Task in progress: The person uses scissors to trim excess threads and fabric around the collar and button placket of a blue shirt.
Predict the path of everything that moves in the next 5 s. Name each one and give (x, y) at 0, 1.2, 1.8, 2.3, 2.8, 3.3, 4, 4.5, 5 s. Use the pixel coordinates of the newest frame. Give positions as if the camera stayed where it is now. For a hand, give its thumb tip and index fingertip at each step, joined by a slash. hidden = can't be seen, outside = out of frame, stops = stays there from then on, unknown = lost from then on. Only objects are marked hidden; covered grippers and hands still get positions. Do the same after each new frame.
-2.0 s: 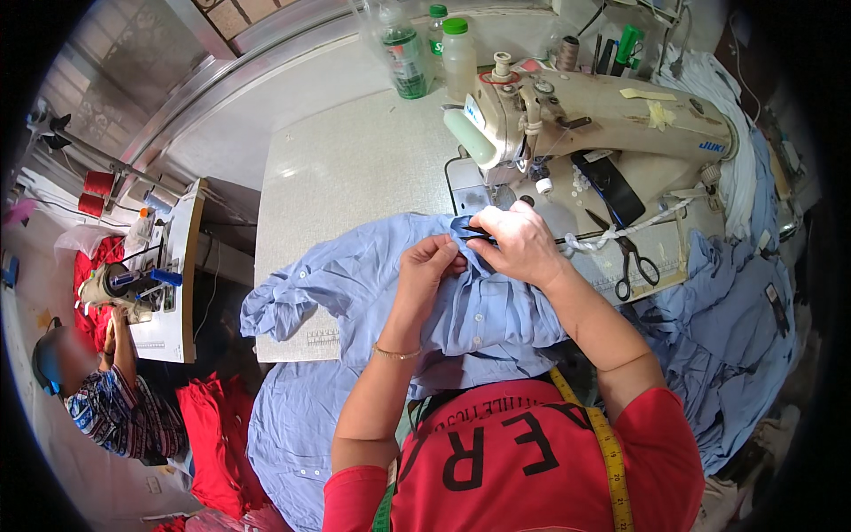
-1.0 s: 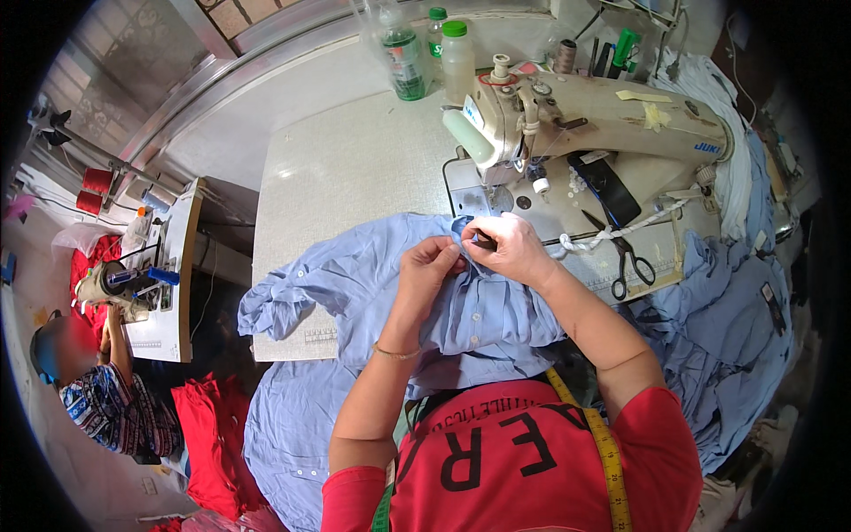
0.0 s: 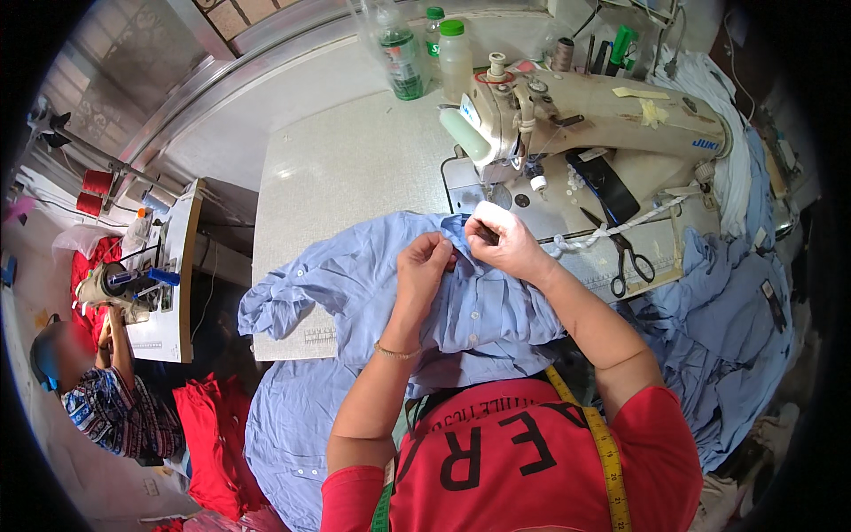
right hand: (474, 236)/(474, 234) (508, 210)/(506, 195) (465, 246)/(466, 231) (469, 242)/(469, 244) stops

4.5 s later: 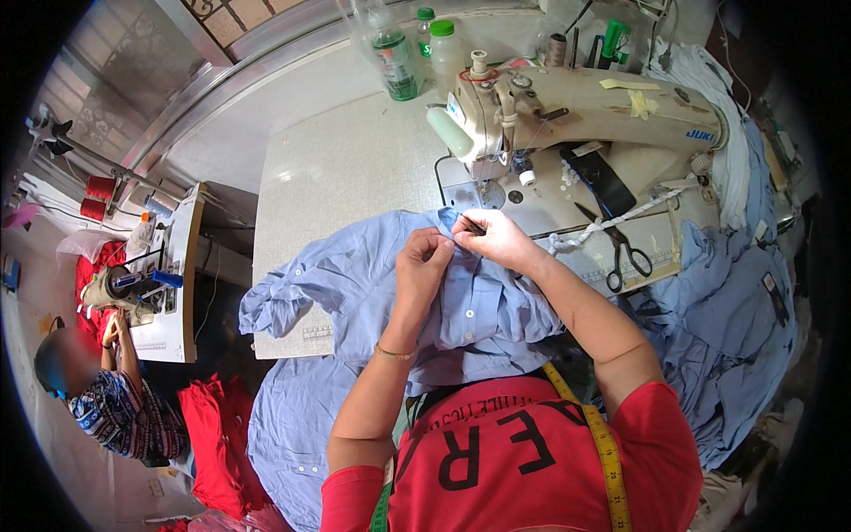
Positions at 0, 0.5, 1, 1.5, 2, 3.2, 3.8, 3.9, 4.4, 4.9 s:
small black thread snips: (473, 226) (471, 231) (470, 227) (469, 231) (471, 226) (476, 224) (476, 234) (473, 239) (475, 248) (475, 248)
left hand: (449, 244)/(451, 247) (446, 243)/(446, 250) (447, 247)/(449, 251) (448, 254)/(446, 248) (453, 251)/(458, 255) (463, 261)/(461, 265) (448, 249)/(451, 260) stops
right hand: (458, 240)/(460, 242) (457, 239)/(459, 238) (456, 237)/(453, 240) (451, 243)/(456, 247) (455, 237)/(461, 243) (455, 239)/(452, 235) (458, 244)/(465, 225) (464, 253)/(465, 230) (470, 254)/(466, 238) (469, 254)/(465, 240)

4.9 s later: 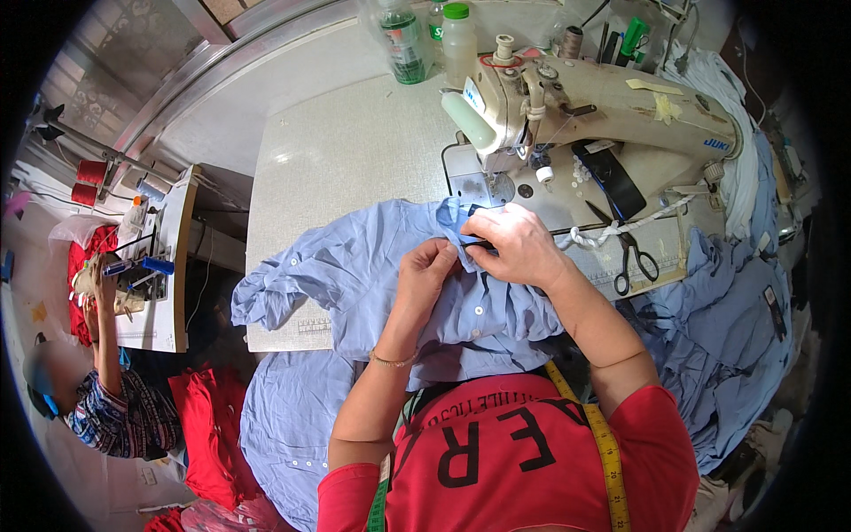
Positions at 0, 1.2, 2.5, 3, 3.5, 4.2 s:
small black thread snips: (483, 243) (484, 245) (482, 250) (477, 247) (497, 234) (497, 221)
left hand: (455, 247)/(460, 255) (452, 248)/(458, 258) (444, 244)/(449, 250) (442, 240)/(449, 245) (438, 238)/(444, 244) (464, 250)/(463, 249)
right hand: (476, 249)/(473, 234) (473, 248)/(470, 239) (472, 249)/(471, 246) (466, 256)/(468, 251) (477, 258)/(491, 244) (478, 240)/(470, 230)

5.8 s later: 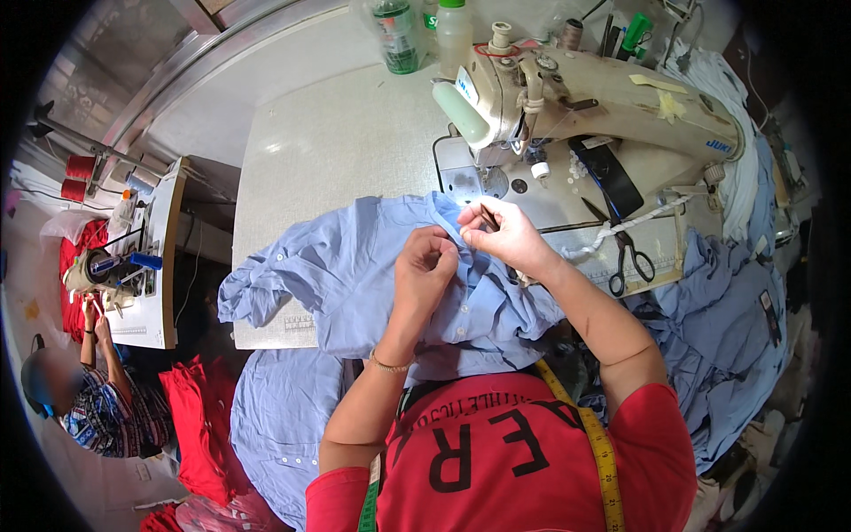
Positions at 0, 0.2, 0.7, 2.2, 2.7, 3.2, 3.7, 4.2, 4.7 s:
small black thread snips: (488, 219) (489, 220) (483, 227) (483, 222) (481, 222) (486, 217) (514, 239) (486, 249) (491, 235)
left hand: (453, 249)/(454, 252) (457, 250)/(456, 252) (453, 244)/(454, 250) (458, 260)/(456, 249) (449, 262)/(453, 255) (458, 258)/(461, 259) (466, 257)/(469, 255) (467, 253)/(467, 251) (477, 249)/(477, 244)
right hand: (466, 236)/(461, 225) (467, 236)/(461, 226) (462, 238)/(458, 227) (462, 237)/(455, 217) (461, 239)/(452, 218) (464, 226)/(458, 206) (509, 248)/(498, 233) (492, 261)/(501, 250) (495, 245)/(504, 237)

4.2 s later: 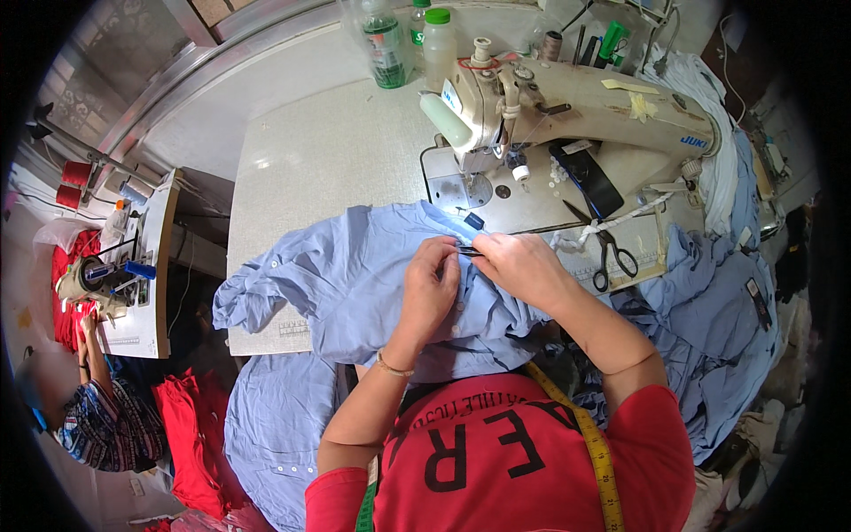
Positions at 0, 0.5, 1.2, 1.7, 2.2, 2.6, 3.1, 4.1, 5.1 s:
small black thread snips: (472, 251) (476, 238) (502, 220) (467, 242) (473, 238) (479, 242) (470, 234) (469, 245) (472, 249)
left hand: (454, 257)/(455, 254) (464, 252)/(464, 248) (413, 257)/(420, 269) (272, 210)/(273, 213) (465, 279)/(462, 271) (456, 261)/(452, 245) (436, 249)/(448, 244) (436, 249)/(445, 243) (446, 250)/(455, 248)
right hand: (479, 262)/(486, 252) (481, 248)/(489, 240) (490, 229)/(496, 217) (459, 258)/(468, 240) (467, 256)/(469, 237) (465, 253)/(455, 227) (464, 244)/(465, 218) (463, 255)/(468, 232) (455, 254)/(461, 244)

